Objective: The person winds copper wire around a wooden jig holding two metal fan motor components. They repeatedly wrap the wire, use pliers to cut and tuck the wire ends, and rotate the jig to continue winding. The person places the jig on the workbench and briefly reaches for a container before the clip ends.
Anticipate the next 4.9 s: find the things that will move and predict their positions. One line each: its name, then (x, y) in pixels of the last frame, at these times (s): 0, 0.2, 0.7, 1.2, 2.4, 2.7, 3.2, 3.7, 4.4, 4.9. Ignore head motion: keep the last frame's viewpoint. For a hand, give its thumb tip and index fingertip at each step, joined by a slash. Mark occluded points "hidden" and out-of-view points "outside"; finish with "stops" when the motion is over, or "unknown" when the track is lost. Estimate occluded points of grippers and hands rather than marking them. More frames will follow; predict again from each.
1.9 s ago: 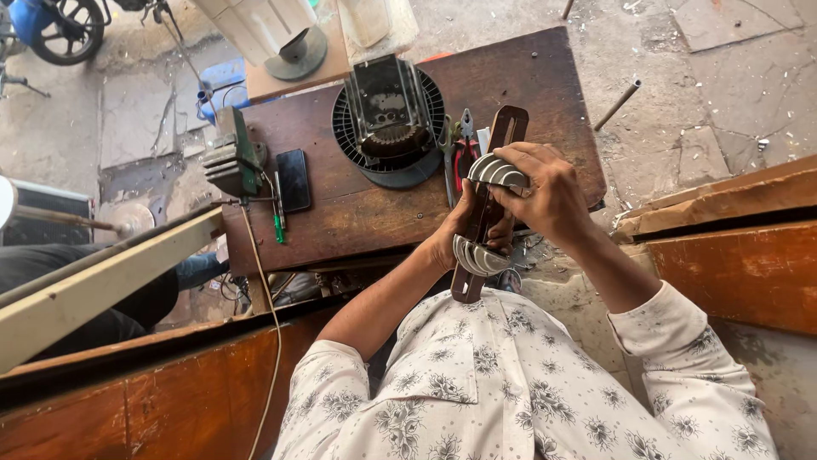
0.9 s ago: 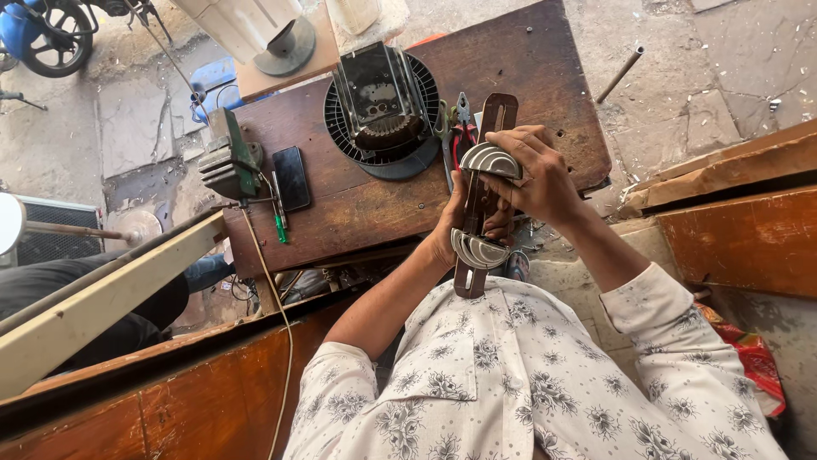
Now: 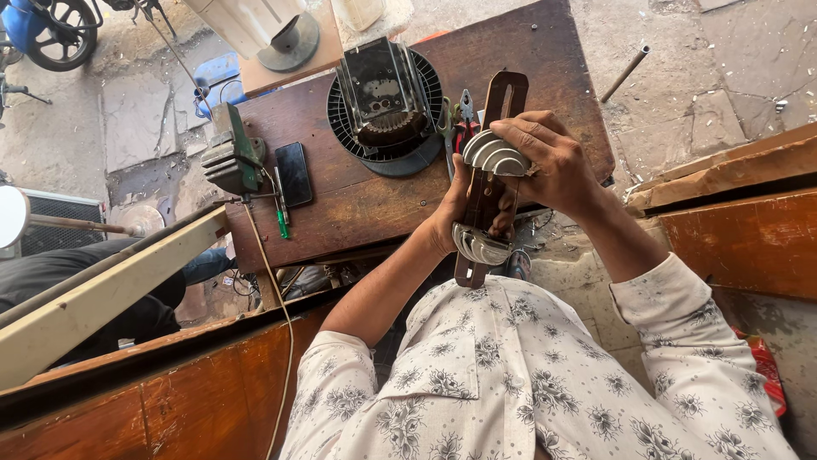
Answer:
slotted wooden winding jig with two stepped metal formers: (489, 192) (487, 192) (484, 198) (485, 203) (487, 203) (483, 202) (479, 199) (477, 200) (365, 250) (434, 404)
left hand: (447, 156)/(496, 204) (446, 158)/(499, 201) (434, 163)/(495, 202) (438, 169)/(537, 193) (439, 175)/(495, 211) (439, 174)/(495, 211) (433, 174)/(488, 209) (433, 176)/(494, 207) (385, 268)/(371, 251) (429, 400)/(429, 399)
right hand: (491, 170)/(497, 125) (506, 168)/(519, 123) (489, 270)/(486, 234) (505, 272)/(490, 244) (483, 278)/(496, 242) (483, 278)/(495, 241) (482, 277)/(492, 238) (484, 276)/(491, 238) (457, 293)/(452, 273) (461, 273)/(471, 267)

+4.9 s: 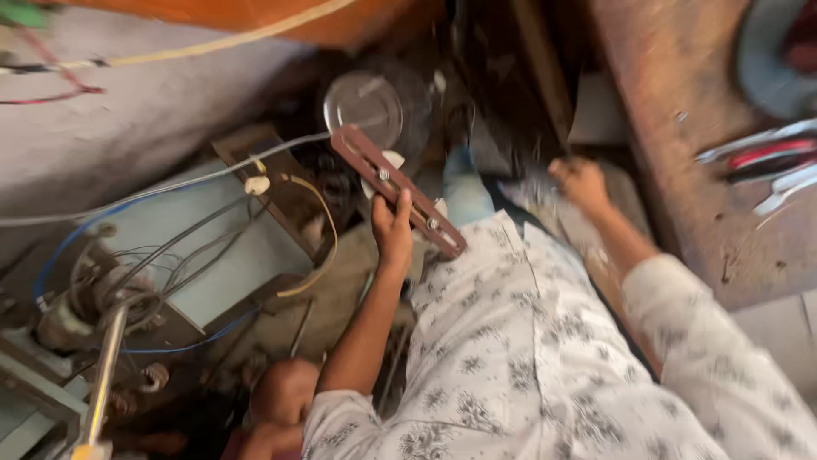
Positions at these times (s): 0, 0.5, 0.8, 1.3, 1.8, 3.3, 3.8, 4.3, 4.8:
slotted wooden winding jig with two stepped metal formers: (400, 192) (445, 111) (562, 20) (792, 87) (791, 248) outside outside outside outside
red-handled pliers: (779, 153) (803, 122) (813, 152) (778, 298) outside (735, 254) (740, 274) stops
left hand: (402, 186)/(399, 181) (449, 125)/(452, 117) (554, 50)/(562, 33) (768, 142)/(792, 120) (798, 266)/outside outside outside outside outside
right hand: (544, 155)/(549, 160) (759, 110)/outside (799, 128)/(779, 135) (668, 274)/(740, 254) (732, 320)/(810, 310) (672, 238)/(700, 238) (690, 231)/(716, 216) (673, 251)/outside (744, 248)/outside

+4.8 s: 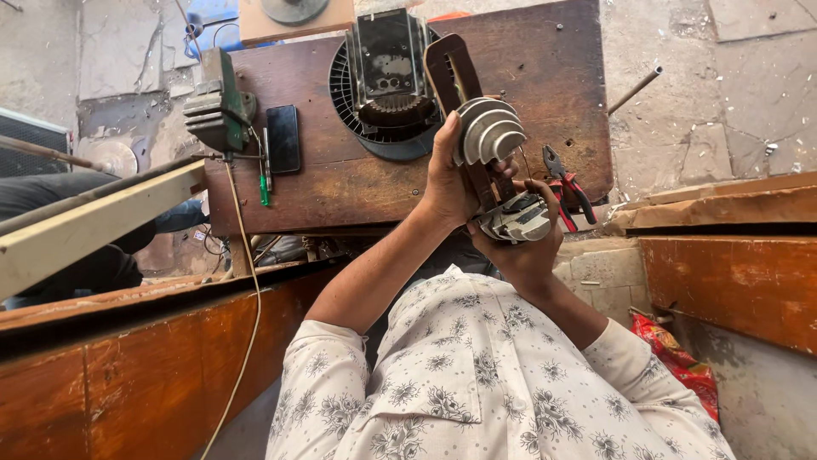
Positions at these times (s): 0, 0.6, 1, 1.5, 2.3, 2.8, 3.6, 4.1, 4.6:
slotted wooden winding jig with two stepped metal formers: (485, 166) (477, 155) (450, 153) (450, 157) (408, 182) (424, 202) (436, 193) (451, 159) (507, 133)
red-handled pliers: (564, 187) (564, 187) (562, 182) (562, 179) (491, 223) (506, 234) (506, 240) (515, 157) hidden
left hand: (448, 112)/(504, 118) (438, 93)/(493, 116) (394, 88)/(462, 115) (399, 93)/(468, 115) (378, 146)/(410, 192) (404, 138)/(435, 214) (409, 119)/(455, 168) (411, 103)/(460, 117) (477, 66)/(523, 95)
right hand: (471, 226)/(532, 180) (462, 231)/(518, 175) (551, 207)/(579, 169) (557, 215)/(580, 177) (506, 234)/(487, 211) (518, 224)/(521, 197) (532, 247)/(517, 208) (544, 169)/(547, 155) (477, 192)/(540, 153)

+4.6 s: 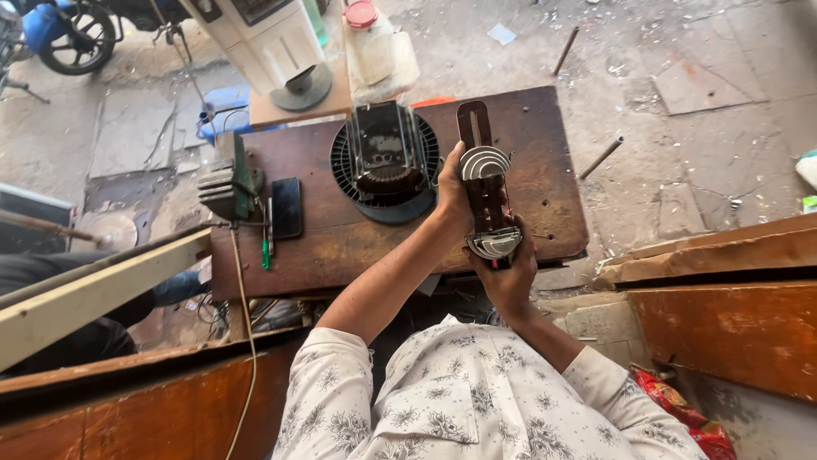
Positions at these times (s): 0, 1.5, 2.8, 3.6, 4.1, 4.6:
slotted wooden winding jig with two stepped metal formers: (486, 194) (511, 192) (498, 198) (496, 207) (491, 207) (485, 202)
left hand: (457, 141)/(497, 163) (440, 204)/(491, 182) (454, 180)/(524, 173) (442, 171)/(530, 184) (432, 173)/(519, 195) (423, 182)/(509, 185)
right hand: (464, 246)/(516, 210) (486, 262)/(492, 266) (474, 253)/(534, 217) (471, 270)/(526, 228) (472, 282)/(525, 249) (469, 271)/(532, 226)

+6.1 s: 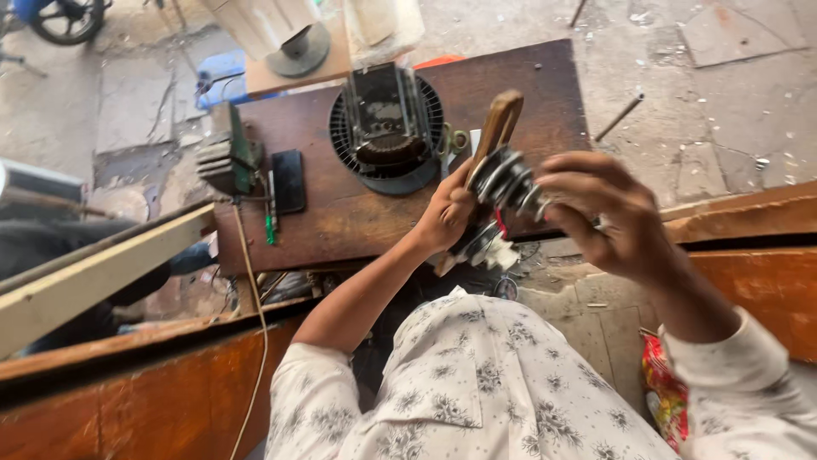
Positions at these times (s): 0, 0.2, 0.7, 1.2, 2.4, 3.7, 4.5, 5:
slotted wooden winding jig with two stepped metal formers: (483, 189) (483, 198) (474, 204) (482, 208) (475, 205) (465, 224) stops
left hand: (473, 185)/(494, 151) (472, 192)/(498, 168) (462, 196)/(499, 170) (468, 199)/(509, 180) (459, 200)/(486, 170) (441, 186)/(479, 212) (447, 191)/(469, 220) (448, 204)/(481, 193)
right hand: (550, 207)/(551, 181) (534, 219)/(520, 202) (524, 220)/(510, 207) (535, 216)/(523, 207) (558, 209)/(552, 189) (514, 186)/(498, 174) (511, 188)/(495, 176) (520, 200)/(503, 183)

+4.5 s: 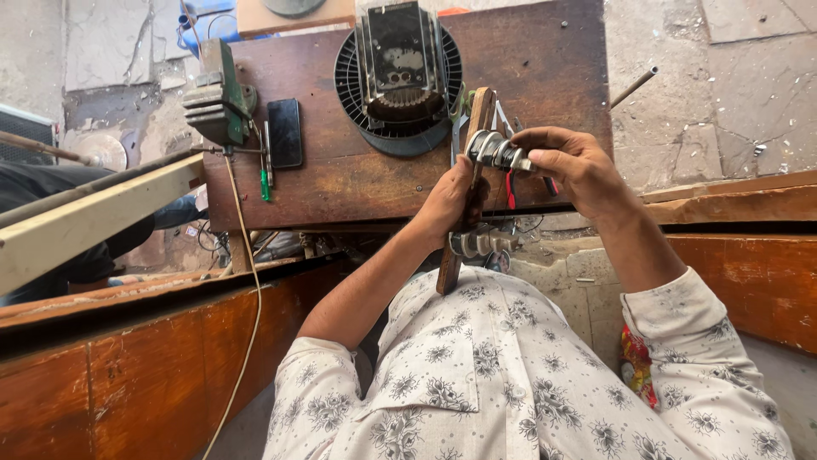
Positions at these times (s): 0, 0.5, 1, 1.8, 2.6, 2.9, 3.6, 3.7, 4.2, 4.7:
slotted wooden winding jig with two stepped metal formers: (470, 192) (478, 189) (476, 192) (481, 192) (475, 177) (482, 174) (481, 178) (483, 179) (486, 161) (513, 130)
left hand: (462, 156)/(480, 189) (465, 171)/(497, 161) (459, 176)/(495, 164) (468, 172)/(503, 161) (454, 148)/(488, 172) (471, 158)/(495, 137) (479, 173)/(492, 141) (480, 176)/(493, 142) (452, 124)/(497, 155) (464, 101)/(518, 122)
right hand: (532, 158)/(515, 143) (544, 171)/(527, 152) (536, 166)/(526, 160) (541, 160)/(532, 156) (570, 166)/(557, 155) (557, 175)/(568, 137) (528, 173)/(533, 145) (527, 175)/(534, 146) (547, 205)/(560, 171) (490, 200)/(553, 146)

